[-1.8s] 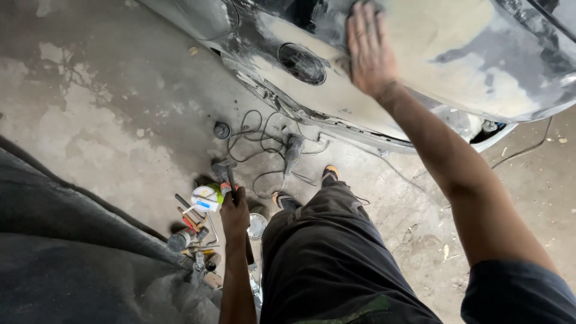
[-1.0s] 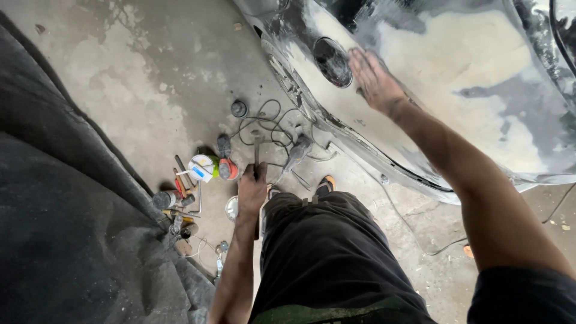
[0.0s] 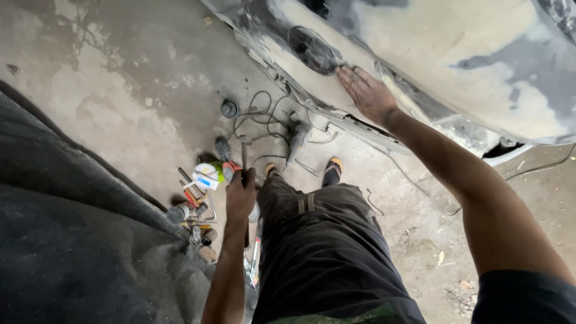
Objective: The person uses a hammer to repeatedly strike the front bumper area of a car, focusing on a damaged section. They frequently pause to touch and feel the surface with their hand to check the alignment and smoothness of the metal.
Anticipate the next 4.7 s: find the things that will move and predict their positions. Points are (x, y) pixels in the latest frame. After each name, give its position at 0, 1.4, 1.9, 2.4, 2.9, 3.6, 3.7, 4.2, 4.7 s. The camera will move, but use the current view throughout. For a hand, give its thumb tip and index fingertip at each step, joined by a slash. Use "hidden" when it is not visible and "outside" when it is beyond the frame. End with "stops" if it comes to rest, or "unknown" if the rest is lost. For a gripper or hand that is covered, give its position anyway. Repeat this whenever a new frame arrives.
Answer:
body hammer with dark handle: (245, 173) (193, 199) (175, 207) (182, 184) (178, 180) (176, 171) (177, 170) (205, 179) (233, 185)
left hand: (253, 171)/(250, 176) (198, 201)/(193, 206) (182, 207)/(178, 214) (186, 183)/(184, 189) (182, 180)/(180, 186) (182, 172)/(177, 179) (184, 171)/(178, 177) (212, 182)/(205, 186) (241, 188)/(233, 191)
right hand: (358, 96)/(342, 75) (325, 116)/(310, 97) (283, 75)/(269, 54) (290, 93)/(279, 72) (285, 93)/(280, 72) (301, 71)/(326, 43) (319, 81)/(345, 53) (428, 118)/(477, 115) (492, 147)/(501, 153)

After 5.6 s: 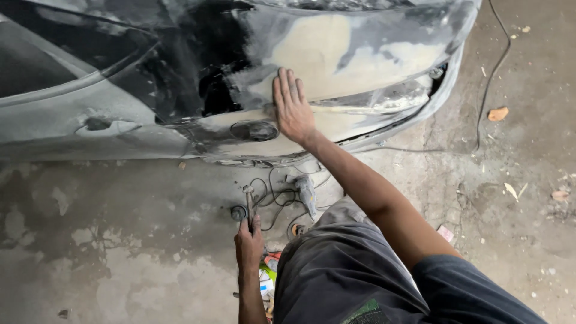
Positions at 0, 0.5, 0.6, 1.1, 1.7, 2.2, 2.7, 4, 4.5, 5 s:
body hammer with dark handle: (250, 219) (234, 235) (232, 234) (235, 242) (235, 247) (236, 245) (239, 251) (307, 297) (272, 291) (245, 295)
left hand: (257, 217)/(253, 223) (240, 234)/(238, 239) (239, 234)/(237, 239) (240, 241)/(239, 248) (242, 246)/(240, 252) (243, 245)/(242, 250) (245, 249)/(244, 253) (310, 296)/(314, 297) (277, 293)/(279, 295) (258, 285)/(247, 290)
right hand: (268, 109)/(279, 76) (292, 92)/(307, 53) (301, 105)/(314, 69) (249, 120)/(251, 78) (219, 122)/(198, 94) (315, 83)/(337, 46) (368, 86)/(381, 50) (302, 125)/(301, 117) unknown

